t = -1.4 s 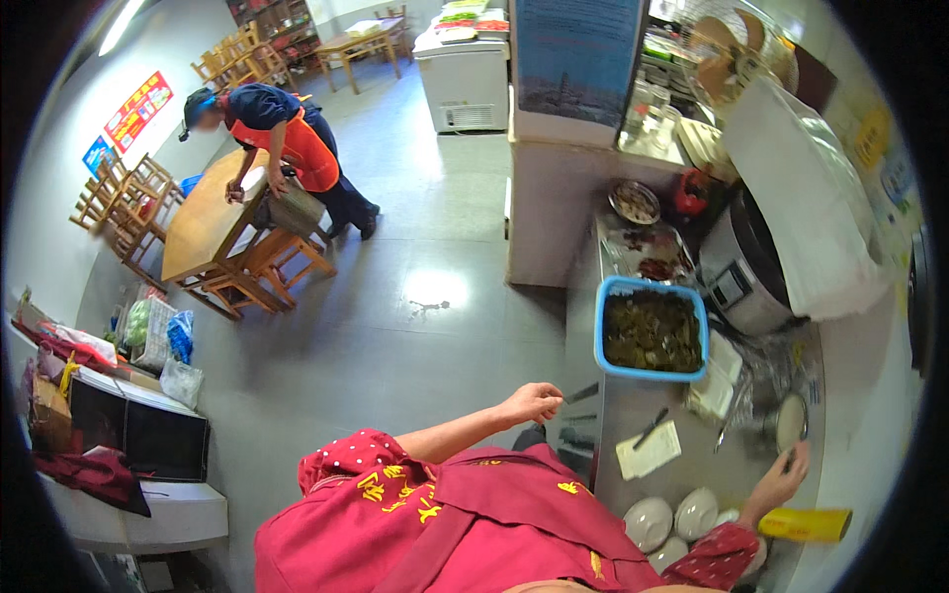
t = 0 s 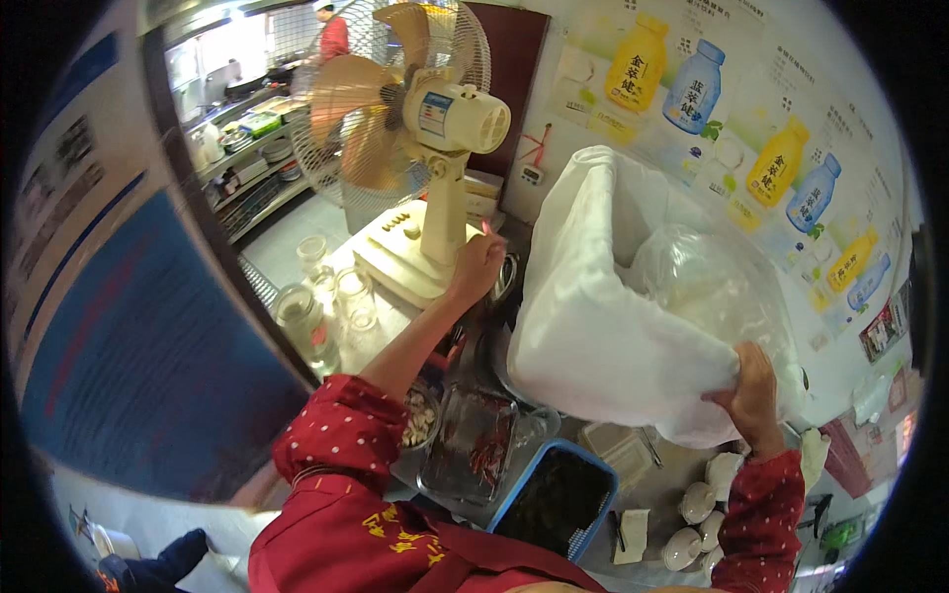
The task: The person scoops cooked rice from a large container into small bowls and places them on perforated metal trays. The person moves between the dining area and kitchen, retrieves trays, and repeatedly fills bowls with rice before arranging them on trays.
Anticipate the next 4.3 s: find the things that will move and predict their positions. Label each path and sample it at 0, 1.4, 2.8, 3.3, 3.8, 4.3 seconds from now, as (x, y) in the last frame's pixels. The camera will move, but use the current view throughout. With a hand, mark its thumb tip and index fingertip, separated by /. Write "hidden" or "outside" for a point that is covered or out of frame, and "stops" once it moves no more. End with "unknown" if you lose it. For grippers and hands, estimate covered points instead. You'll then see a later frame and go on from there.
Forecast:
white cloth-lined box: (652, 304) (640, 322) (612, 231) (604, 233) (593, 217) (593, 217)
left hand: (501, 256)/(499, 247) (533, 192)/(533, 193) (537, 256)/(495, 213) (548, 357)/(531, 326) (644, 574)/(663, 559) (673, 566)/(681, 551)
right hand: (708, 395)/(732, 356) (724, 423)/(740, 406) (678, 273)/(684, 233) (641, 592)/(646, 584) outside (838, 483)/(840, 476)

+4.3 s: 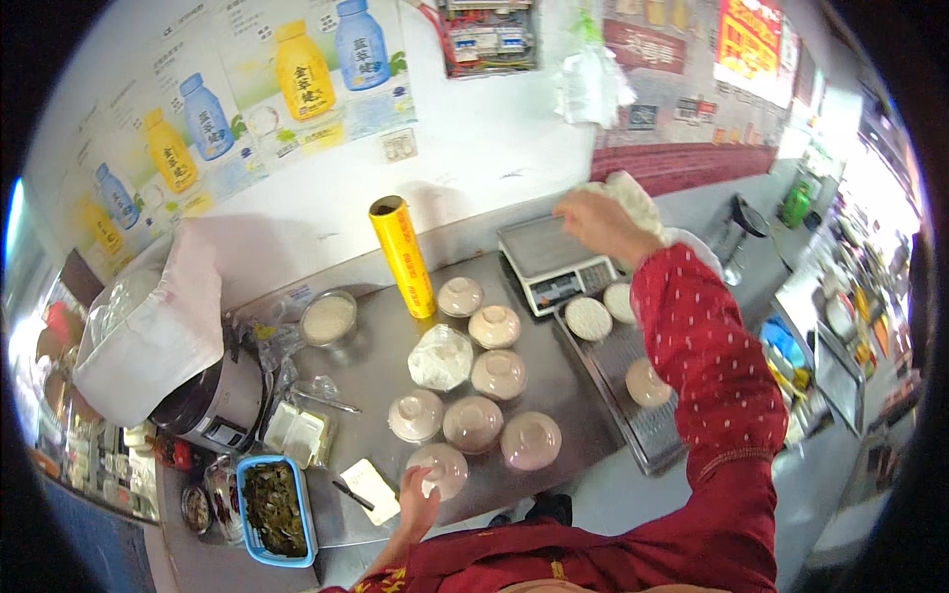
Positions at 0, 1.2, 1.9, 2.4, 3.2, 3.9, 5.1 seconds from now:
beige rice bowl: (531, 440) (531, 440) (531, 440) (531, 440) (531, 440) (590, 420) (674, 418)
left hand: (436, 492)/(428, 473) (430, 518)/(418, 508) (473, 462)/(472, 445) (511, 487)/(504, 473) (496, 462)/(487, 466) (570, 431)/(556, 420) (656, 429)/(635, 428)
right hand: (568, 224)/(561, 214) (470, 100)/(462, 83) (684, 451)/(699, 432) (676, 449)/(692, 445) (566, 434)/(569, 414) (605, 415)/(594, 407) (674, 430)/(664, 408)

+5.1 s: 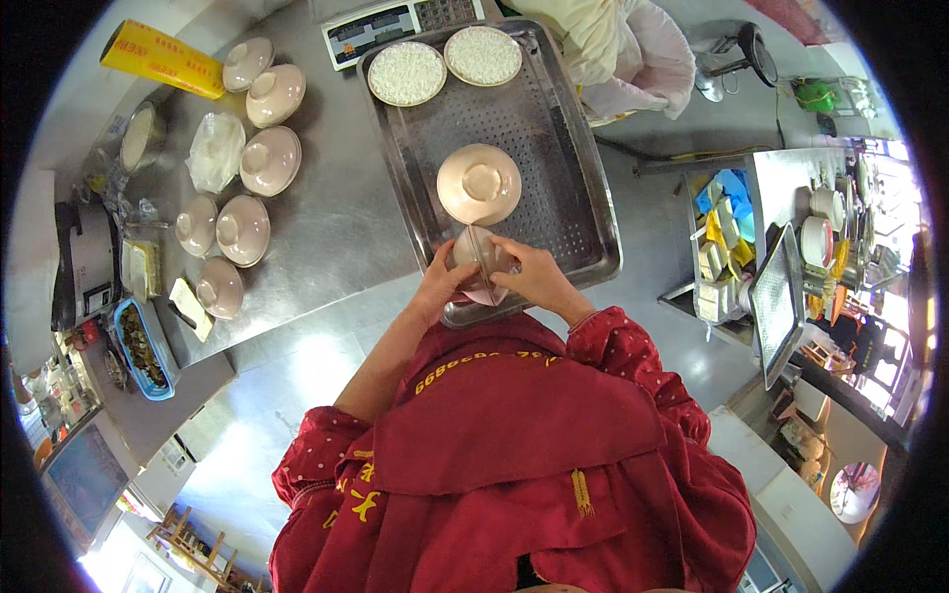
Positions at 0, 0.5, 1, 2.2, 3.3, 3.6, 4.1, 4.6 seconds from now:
beige rice bowl: (479, 184) (479, 184) (479, 184) (479, 184) (472, 187) (487, 213) (493, 222) (495, 233)
beige rice bowl: (494, 264) (494, 270) (501, 273) (526, 271) (533, 109) stops
beige rice bowl: (467, 264) (469, 270) (478, 277) (475, 282) (400, 171) (428, 138) (430, 147) (429, 148)
left hand: (474, 263)/(459, 242) (483, 281)/(463, 244) (481, 269)/(462, 248) (463, 283)/(454, 255) (380, 214)/(368, 181) (412, 170)/(408, 150) (422, 194)/(421, 191) (467, 251)/(463, 223)
right hand: (494, 279)/(494, 236) (489, 256)/(504, 241) (491, 257)/(502, 240) (549, 268)/(541, 247) (462, 201)/(469, 153) (484, 228)/(497, 179) (501, 235)/(512, 194) (514, 230)/(507, 212)

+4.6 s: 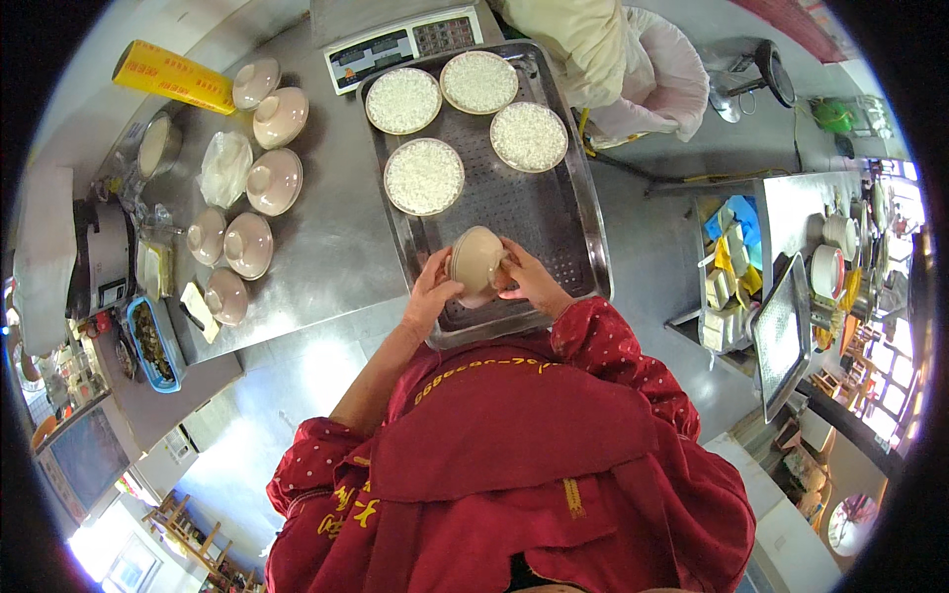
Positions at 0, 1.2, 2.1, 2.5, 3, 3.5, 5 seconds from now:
beige rice bowl: (483, 262) (516, 270) (526, 278) (540, 234) (497, 207) stops
beige rice bowl: (457, 270) (493, 274) (487, 271) (461, 276) (461, 286) (455, 266) (438, 261)
beige rice bowl: (274, 181) (274, 181) (274, 181) (274, 181) (274, 181) (274, 181) (478, 293)
left hand: (455, 279)/(454, 250) (502, 299)/(498, 260) (481, 284)/(473, 247) (441, 297)/(437, 268) (436, 298)/(430, 280) (381, 266)/(371, 238) (445, 316)/(439, 253)
right hand: (504, 259)/(500, 240) (511, 284)/(532, 268) (539, 280)/(545, 265) (562, 257)/(548, 232) (513, 258)/(510, 251) (484, 280)/(479, 279) (510, 285)/(477, 269)

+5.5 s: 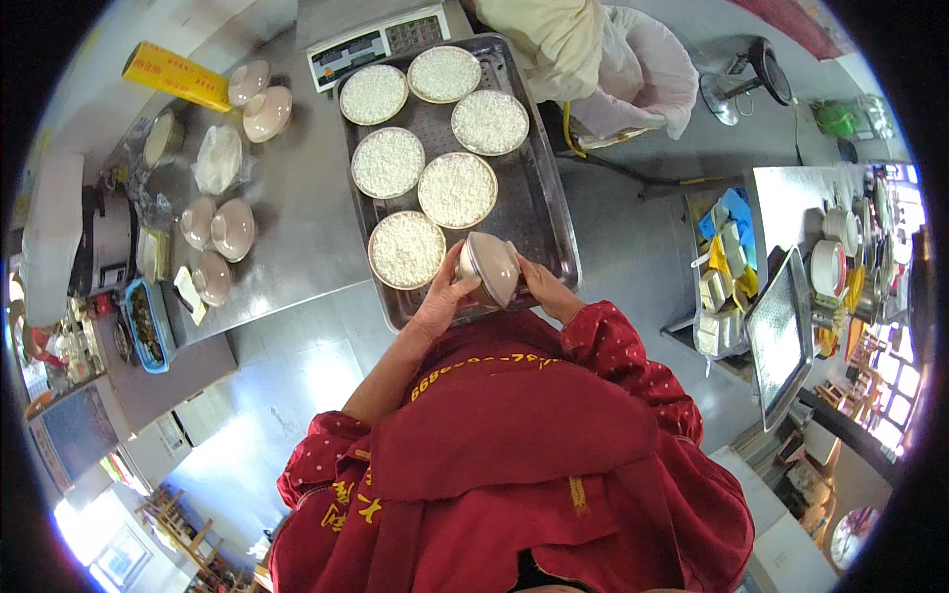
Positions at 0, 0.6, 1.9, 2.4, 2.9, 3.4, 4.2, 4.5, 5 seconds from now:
perforated metal tray: (455, 181) (455, 181) (455, 181) (455, 181) (455, 181) (455, 181) (453, 195) (428, 204) (404, 204)
beige rice bowl: (497, 268) (499, 255) (493, 264) (490, 267) (523, 241) (292, 272) stops
beige rice bowl: (470, 271) (480, 256) (488, 267) (481, 269) (471, 272) (473, 277) (287, 111) stops
left hand: (477, 277)/(464, 244) (504, 287)/(475, 230) (481, 264)/(476, 253) (466, 264)/(467, 249) (467, 277)/(458, 255) (449, 286)/(452, 290) (362, 297)/(363, 300) (298, 268)/(302, 263) (306, 292)/(319, 290)
right hand: (517, 259)/(497, 268) (507, 265)/(518, 232) (506, 272)/(522, 245) (514, 272)/(526, 245) (556, 264)/(557, 238) (568, 255)/(567, 247) (548, 286)/(542, 286) (470, 322)/(466, 315) (527, 196)/(528, 190)

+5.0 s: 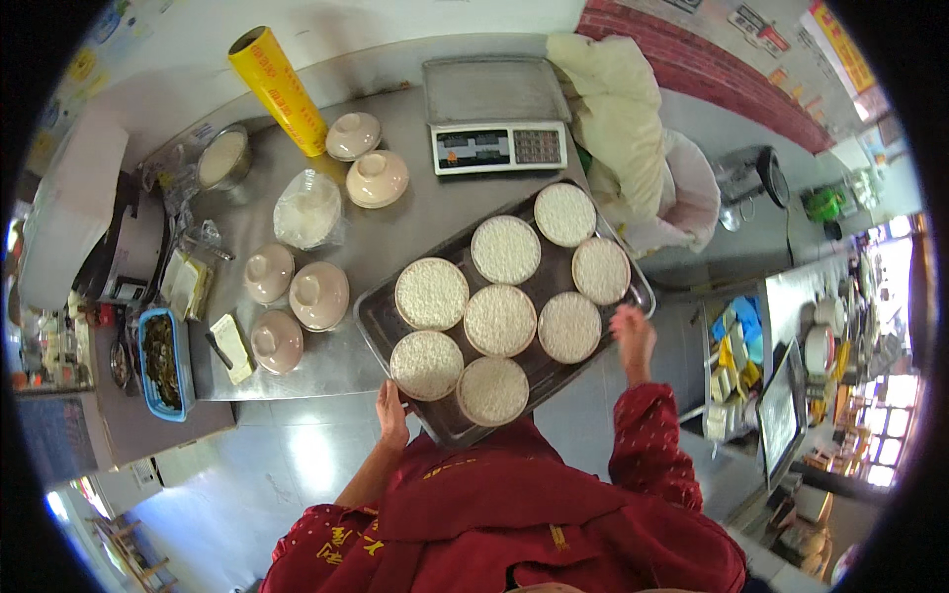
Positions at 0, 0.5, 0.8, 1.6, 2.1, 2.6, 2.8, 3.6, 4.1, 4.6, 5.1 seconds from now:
perforated metal tray: (504, 311) (505, 306) (502, 313) (506, 254) (505, 242) (502, 234) (510, 142) stops
empty perforated metal tray: (781, 415) (781, 415) (781, 415) (781, 415) (781, 415) (781, 415) (781, 415) (770, 426) (732, 446) (614, 379) (491, 342)
left hand: (390, 382)/(401, 381) (401, 393)/(410, 390) (387, 385)/(396, 383) (346, 303)/(356, 297) (340, 297)/(347, 295) (324, 287)/(325, 278) (336, 246)/(323, 235) (591, 391)/(589, 383) (577, 400)/(577, 395) (448, 443)/(451, 438) (395, 462)/(396, 456)
right hand: (617, 319)/(615, 313) (616, 229)/(612, 232) (625, 243)/(616, 247) (671, 247)/(664, 237) (665, 243)/(661, 229) (680, 270)/(669, 261) (684, 294)/(678, 291) (744, 436)/(733, 428) (679, 470)/(679, 470) (593, 444)/(593, 440) (497, 411)/(503, 406)

